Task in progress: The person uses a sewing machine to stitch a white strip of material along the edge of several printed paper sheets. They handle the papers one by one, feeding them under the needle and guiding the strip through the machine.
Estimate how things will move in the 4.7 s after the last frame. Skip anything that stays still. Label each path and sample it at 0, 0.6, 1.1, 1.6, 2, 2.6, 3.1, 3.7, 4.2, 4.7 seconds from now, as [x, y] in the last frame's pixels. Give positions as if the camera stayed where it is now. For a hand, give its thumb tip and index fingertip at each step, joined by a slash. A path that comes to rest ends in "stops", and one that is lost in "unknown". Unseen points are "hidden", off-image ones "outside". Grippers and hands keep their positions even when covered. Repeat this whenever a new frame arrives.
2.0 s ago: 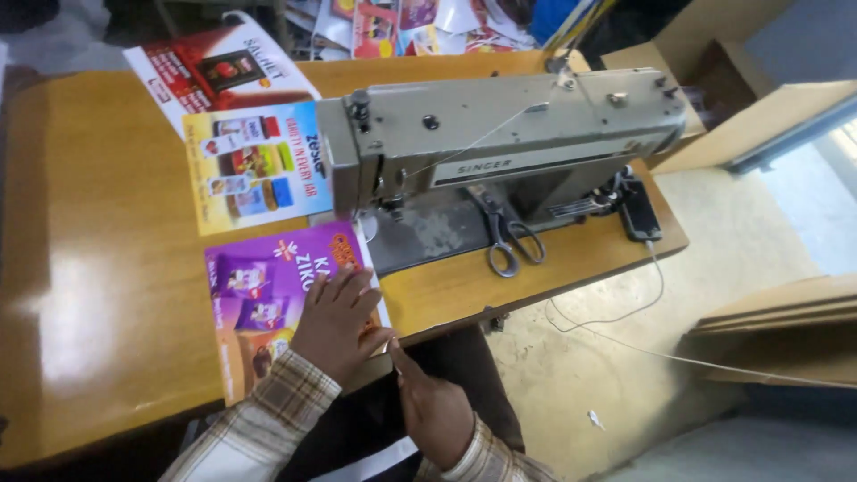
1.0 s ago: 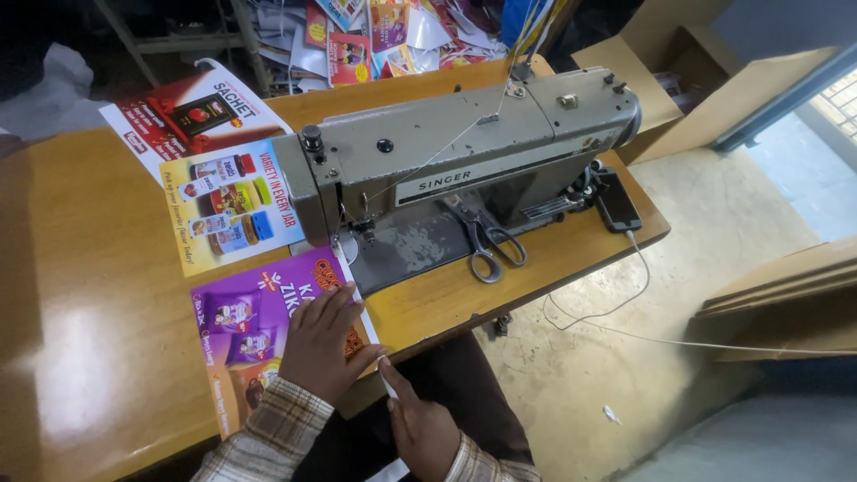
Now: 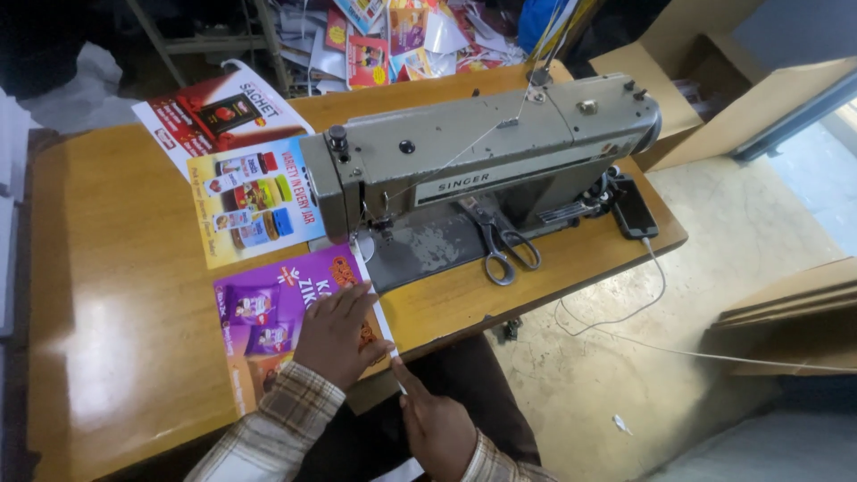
purple Kadogo printed sheet: [295, 321] [295, 326] [298, 327] [299, 328] [297, 327] [289, 308] [280, 278] [271, 238] stops
white ribbon strip: [391, 345] [392, 347] [392, 343] [391, 346] [391, 342] [379, 329] [373, 312] [366, 278] [366, 289] [380, 320]
left hand: [393, 345]/[376, 298] [391, 346]/[378, 305] [393, 344]/[378, 306] [392, 346]/[379, 304] [391, 349]/[380, 311] [387, 326]/[370, 293] [358, 322]/[371, 308] [351, 282]/[357, 276] [387, 349]/[394, 321] [353, 297]/[354, 290]
right hand: [405, 403]/[397, 360] [409, 395]/[396, 362] [405, 398]/[396, 355] [410, 399]/[393, 354] [409, 398]/[393, 355] [401, 376]/[385, 342] [386, 346]/[371, 320] [375, 302]/[370, 287] [392, 343]/[388, 320] [403, 368]/[395, 336]

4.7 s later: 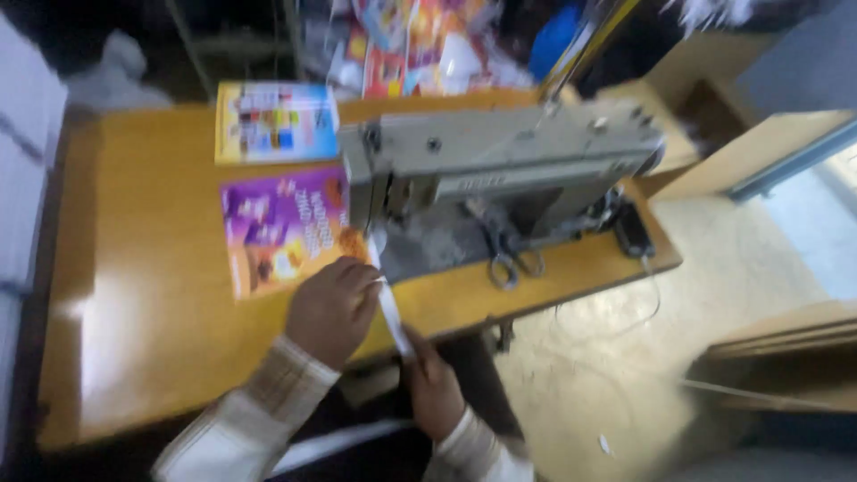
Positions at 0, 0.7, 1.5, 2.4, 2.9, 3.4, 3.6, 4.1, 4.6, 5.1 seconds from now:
yellow biscuits printed sheet: hidden hidden outside outside [258, 352] [310, 362] [310, 367] [311, 368] [313, 371] [317, 362]
white ribbon strip: [392, 316] [392, 321] [392, 320] [392, 321] [393, 336] [377, 285] [380, 291] [397, 341] [397, 354] [401, 346]
left hand: [373, 289]/[373, 283] [391, 317]/[386, 290] outside outside [338, 341]/[340, 344] [390, 327]/[385, 328] [391, 328]/[381, 328] [388, 335]/[381, 318] [375, 326]/[373, 296] [389, 329]/[379, 302]
right hand: [409, 365]/[403, 336] [411, 381]/[403, 349] [412, 393]/[407, 358] [413, 392]/[408, 356] [408, 390]/[402, 351] [413, 385]/[405, 351] [417, 386]/[407, 354] [418, 387]/[410, 354] [410, 396]/[405, 360] [416, 389]/[407, 361]

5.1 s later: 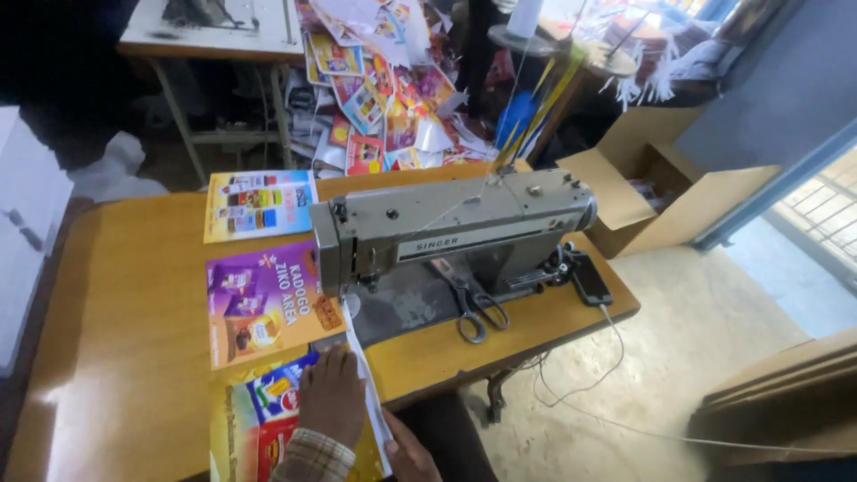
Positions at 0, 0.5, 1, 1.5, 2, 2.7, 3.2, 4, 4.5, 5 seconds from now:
yellow biscuits printed sheet: [292, 422] [297, 435] [291, 428] [290, 432] [288, 430] [284, 409] [288, 405] [282, 395] [282, 385] [282, 378]
white ribbon strip: [374, 399] [374, 395] [366, 395] [361, 393] [362, 393] [361, 377] [365, 394] [357, 388] [358, 387] [357, 395]
left hand: [363, 383]/[353, 357] [368, 383]/[352, 365] [354, 377]/[353, 343] [365, 379]/[358, 361] [371, 395]/[358, 365] [363, 382]/[348, 355] [366, 379]/[352, 351] [362, 370]/[351, 345] [361, 359]/[349, 338] [370, 387]/[355, 362]
right hand: [388, 441]/[381, 414] [382, 419]/[380, 395] [378, 435]/[373, 402] [371, 437]/[362, 406] [371, 444]/[369, 413] [371, 423]/[369, 393] [377, 443]/[374, 411] [373, 431]/[363, 398] [374, 434]/[366, 400] [369, 443]/[357, 403]

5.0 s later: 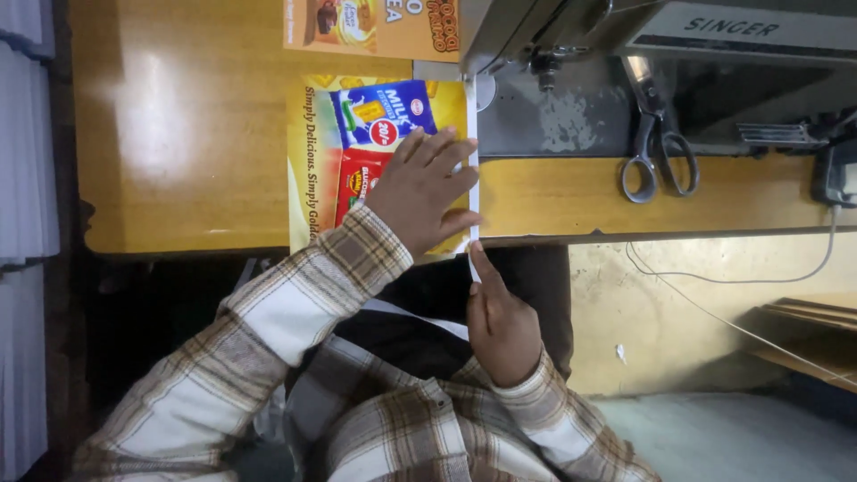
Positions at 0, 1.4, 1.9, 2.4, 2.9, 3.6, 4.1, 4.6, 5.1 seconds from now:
yellow biscuits printed sheet: [380, 169] [373, 178] [372, 180] [379, 163] [379, 118] [374, 63] [374, 53] [379, 72] [368, 42]
white ribbon strip: [474, 228] [476, 225] [478, 220] [475, 212] [475, 192] [473, 139] [475, 206] [478, 220] [478, 214]
left hand: [487, 217]/[475, 176] [473, 233]/[471, 188] [477, 239]/[472, 192] [480, 219]/[474, 167] [464, 208]/[473, 190] [461, 157]/[471, 142] [470, 158]/[472, 149] [488, 184]/[481, 157] [499, 225]/[480, 185]
right hand: [475, 287]/[472, 238] [476, 302]/[476, 249] [479, 300]/[477, 247] [481, 283]/[479, 238] [480, 248]/[475, 207] [479, 187]/[472, 157] [486, 259]/[483, 216] [482, 289]/[484, 249] [483, 289]/[478, 242]

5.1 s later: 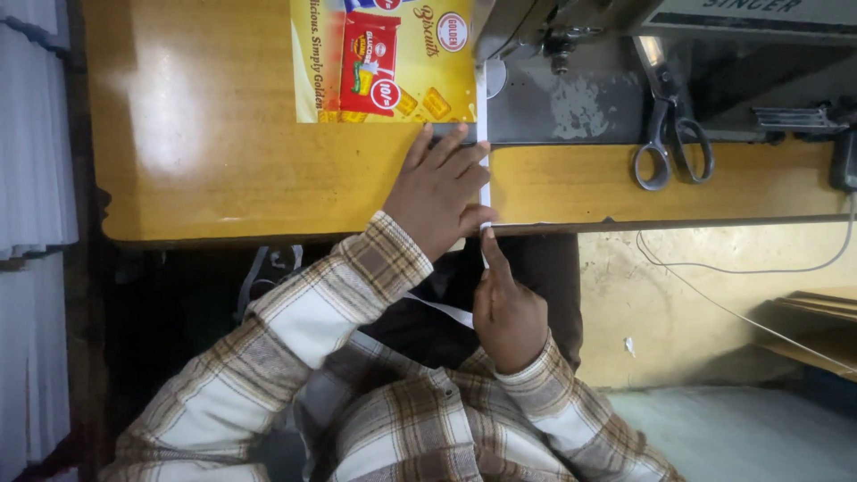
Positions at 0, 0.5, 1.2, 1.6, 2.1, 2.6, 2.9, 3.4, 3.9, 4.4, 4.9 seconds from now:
red soy sauce printed sheet: hidden hidden outside outside outside [330, 175] [380, 175] [391, 194] [388, 197] [389, 188] [387, 186]
white ribbon strip: [485, 201] [486, 188] [465, 168] [485, 193] [485, 188] [485, 244] [487, 200] [488, 212] [485, 219] stops
left hand: [505, 212]/[487, 172] [505, 192]/[486, 151] [415, 236]/[401, 178] outside outside [461, 149]/[457, 138] [452, 239]/[437, 159] [440, 297]/[453, 234] [470, 184]/[476, 154] [472, 177]/[481, 140] [488, 194]/[486, 155]
right hand: [489, 276]/[484, 228] [487, 262]/[482, 211] [476, 267]/[466, 251] [486, 253]/[491, 219] [487, 262]/[494, 237] [478, 268]/[485, 225] [486, 269]/[490, 221] [504, 267]/[495, 223] [488, 276]/[493, 230] [484, 275]/[491, 234] [481, 277]/[487, 237]

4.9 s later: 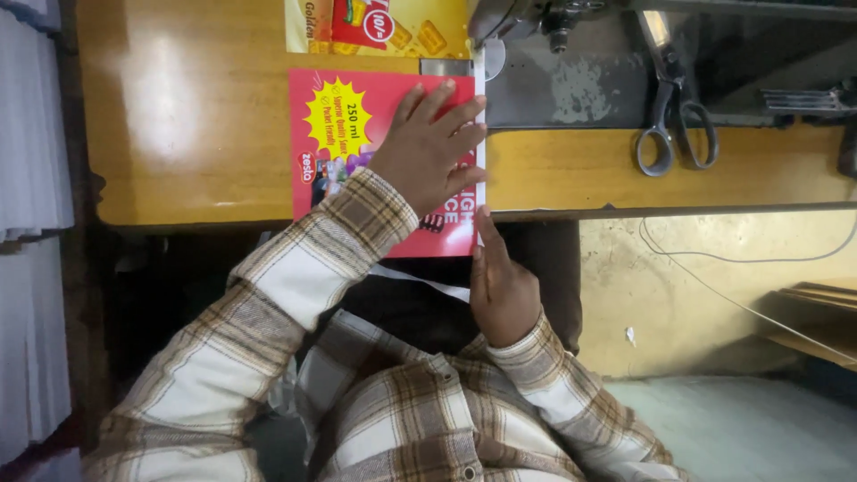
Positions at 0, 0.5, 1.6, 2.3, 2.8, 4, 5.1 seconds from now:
red soy sauce printed sheet: [384, 163] [386, 143] [379, 102] [378, 15] outside [375, 8] [375, 8]
white ribbon strip: [481, 194] [483, 180] [480, 177] [483, 120] [483, 94] [486, 193] [482, 177]
left hand: [486, 171]/[484, 132] [486, 156]/[483, 119] [488, 178]/[479, 133] [468, 131]/[479, 123] [472, 107]/[476, 95] [506, 216]/[486, 162] [501, 191]/[485, 157]
right hand: [477, 254]/[484, 214] [478, 244]/[487, 201] [488, 240]/[480, 194] [494, 169]/[484, 135] [489, 140]/[482, 111] [486, 271]/[485, 231] [484, 255]/[483, 204]

